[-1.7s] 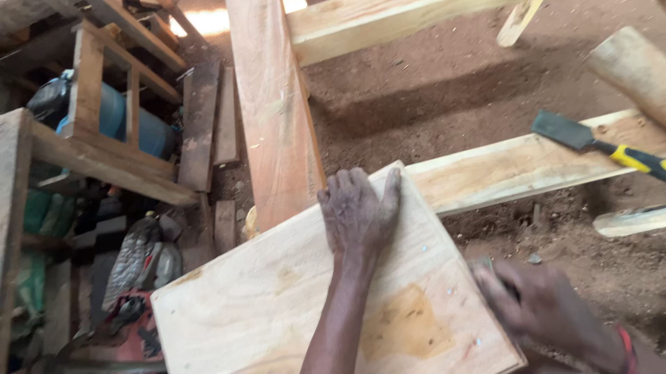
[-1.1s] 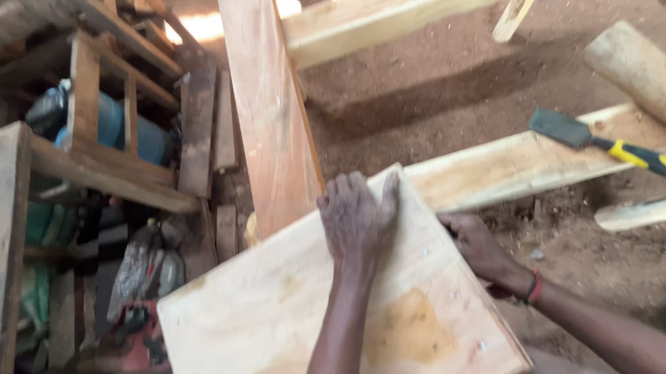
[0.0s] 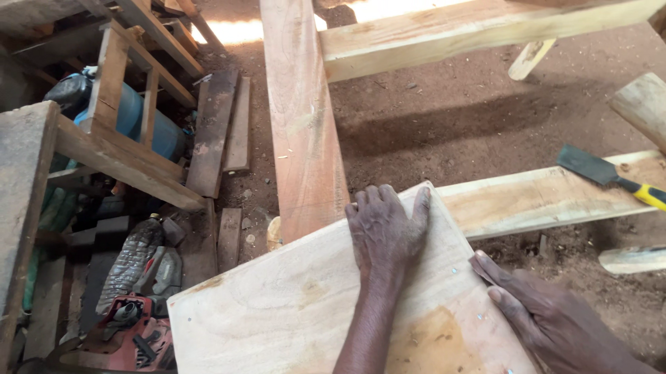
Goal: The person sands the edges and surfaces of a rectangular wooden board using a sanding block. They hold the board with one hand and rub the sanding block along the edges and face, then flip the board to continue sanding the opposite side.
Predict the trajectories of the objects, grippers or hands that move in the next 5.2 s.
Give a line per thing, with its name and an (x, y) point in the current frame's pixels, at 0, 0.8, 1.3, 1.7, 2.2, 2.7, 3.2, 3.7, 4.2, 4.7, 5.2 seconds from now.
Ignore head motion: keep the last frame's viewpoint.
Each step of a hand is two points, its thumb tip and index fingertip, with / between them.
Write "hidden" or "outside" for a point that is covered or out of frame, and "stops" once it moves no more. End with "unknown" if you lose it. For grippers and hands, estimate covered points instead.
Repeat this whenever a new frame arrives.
rectangular wooden board: (343, 314) (347, 308) (347, 306) (350, 307) (349, 303) (352, 307) (353, 306) (355, 306) (353, 306) (347, 306) (348, 306)
purple sanding block: (487, 274) (469, 238) (460, 225) (456, 213) (467, 230) (487, 192) (463, 202) (461, 199) (453, 188) stops
right hand: (491, 292)/(475, 252) (476, 261)/(458, 223) (464, 239)/(451, 208) (463, 234)/(448, 201) (471, 245)/(455, 212) (490, 184)/(472, 189) (454, 206)/(457, 210) (454, 204)/(451, 208) (444, 192)/(460, 210) (440, 192)/(454, 202) (440, 193)/(451, 196)

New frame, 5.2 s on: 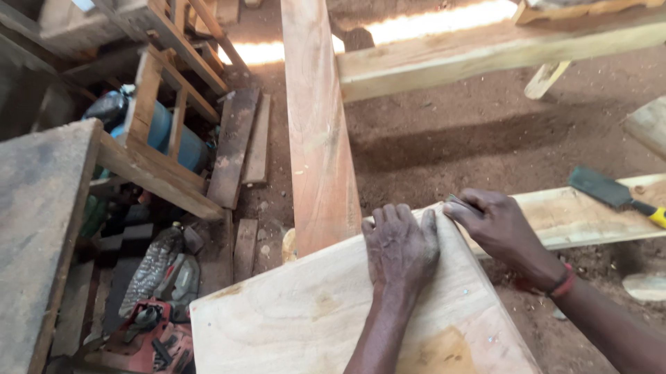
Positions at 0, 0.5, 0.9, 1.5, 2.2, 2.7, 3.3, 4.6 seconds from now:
purple sanding block: (463, 206) (471, 217) (511, 286) (526, 296) (519, 293) (529, 309) (501, 283) (445, 202)
right hand: (449, 209)/(461, 212) (453, 218)/(473, 225) (489, 280)/(503, 282) (502, 296)/(514, 302) (501, 300)/(513, 305) (505, 310)/(502, 306) (486, 287)/(498, 304) (446, 208)/(451, 228)

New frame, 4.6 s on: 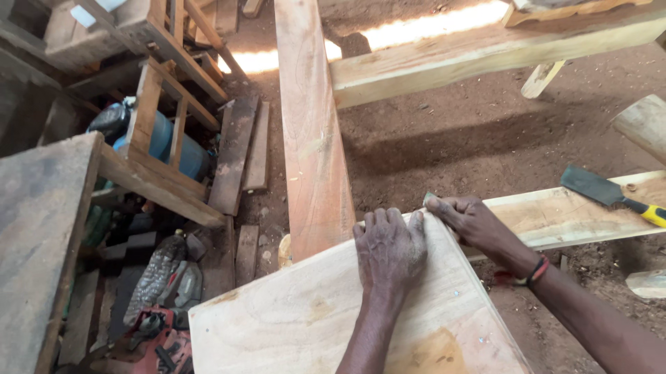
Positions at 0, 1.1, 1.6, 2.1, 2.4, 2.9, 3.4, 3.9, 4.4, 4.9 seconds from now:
purple sanding block: (436, 204) (466, 197) (466, 240) (445, 204) (496, 289) (470, 245) (449, 209) (508, 295) (511, 301) (458, 224)
right hand: (437, 210)/(443, 229) (464, 196)/(451, 198) (462, 227)/(469, 244) (445, 204)/(442, 203) (493, 281)/(475, 259) (479, 262)/(468, 244) (446, 214)/(437, 200) (507, 297)/(489, 283) (516, 307)/(497, 289) (459, 221)/(469, 233)

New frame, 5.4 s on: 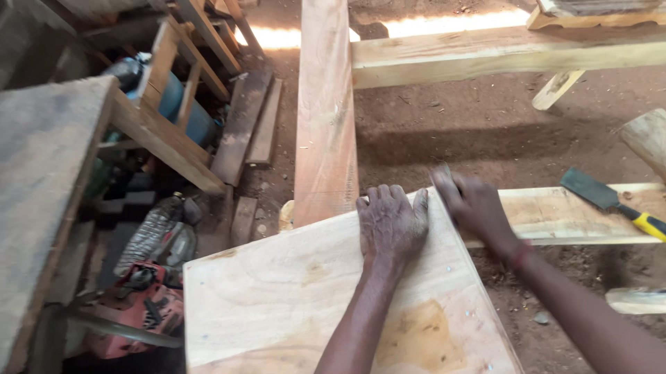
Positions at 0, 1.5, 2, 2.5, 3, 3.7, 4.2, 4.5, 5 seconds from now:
rectangular wooden board: (343, 295) (357, 322) (353, 309) (360, 308) (297, 304) (343, 328) (340, 307) (317, 298) (309, 272)
purple sanding block: (445, 185) (531, 317) outside outside (413, 223) (384, 223) (402, 222) (411, 202) (393, 195)
left hand: (426, 192)/(400, 201) (228, 277)/(191, 258) (334, 242)/(308, 225) (326, 242)/(300, 225) (190, 249)/(192, 277) (249, 362)/(262, 365) (304, 259)/(256, 230) (341, 166)/(321, 179) (347, 155)/(325, 193)
right hand: (440, 183)/(434, 177) (532, 298)/(526, 298) (498, 356)/(472, 345) outside/(469, 361) (423, 211)/(394, 202) (383, 206)/(375, 215) (404, 204)/(393, 213) (406, 187)/(412, 208) (387, 181)/(387, 196)

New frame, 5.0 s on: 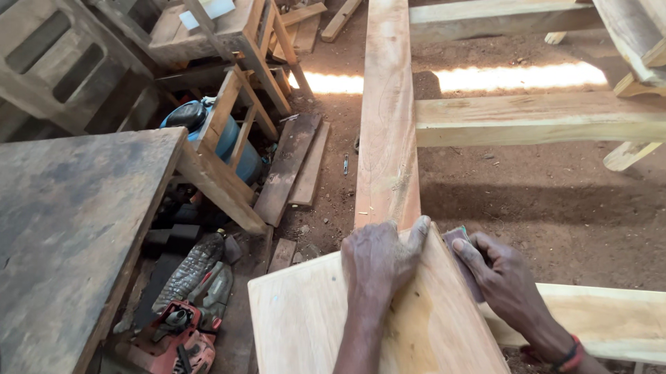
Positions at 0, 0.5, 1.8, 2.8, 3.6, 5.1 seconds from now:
rectangular wooden board: (375, 330) (381, 313) (385, 313) (384, 316) (381, 314) (381, 299)
purple sanding block: (464, 262) (450, 218) (492, 196) (484, 219) (506, 229) (500, 247)
left hand: (427, 218)/(394, 249) (440, 218)/(405, 245) (440, 217)/(413, 241) (436, 215)/(410, 238) (432, 213)/(405, 239) (431, 214)/(401, 243)
right hand: (460, 247)/(457, 260) (448, 211)/(451, 221) (481, 207)/(475, 206) (468, 235)/(456, 224) (475, 248)/(462, 241) (495, 265)/(481, 255)

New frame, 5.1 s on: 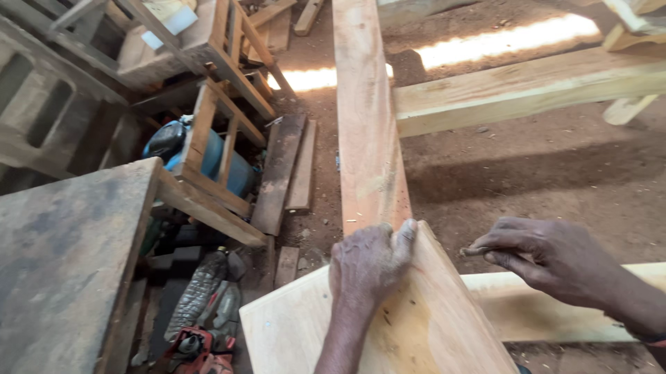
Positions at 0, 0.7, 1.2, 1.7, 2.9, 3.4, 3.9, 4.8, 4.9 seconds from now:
rectangular wooden board: (375, 332) (375, 349) (380, 348) (385, 344) stops
purple sanding block: (494, 249) (540, 313) stops
wide chisel with yellow and black handle: hidden outside outside (569, 218) (579, 234) (562, 216) (562, 219) (580, 243) (596, 260)
right hand: (494, 267)/(477, 256) outside unknown

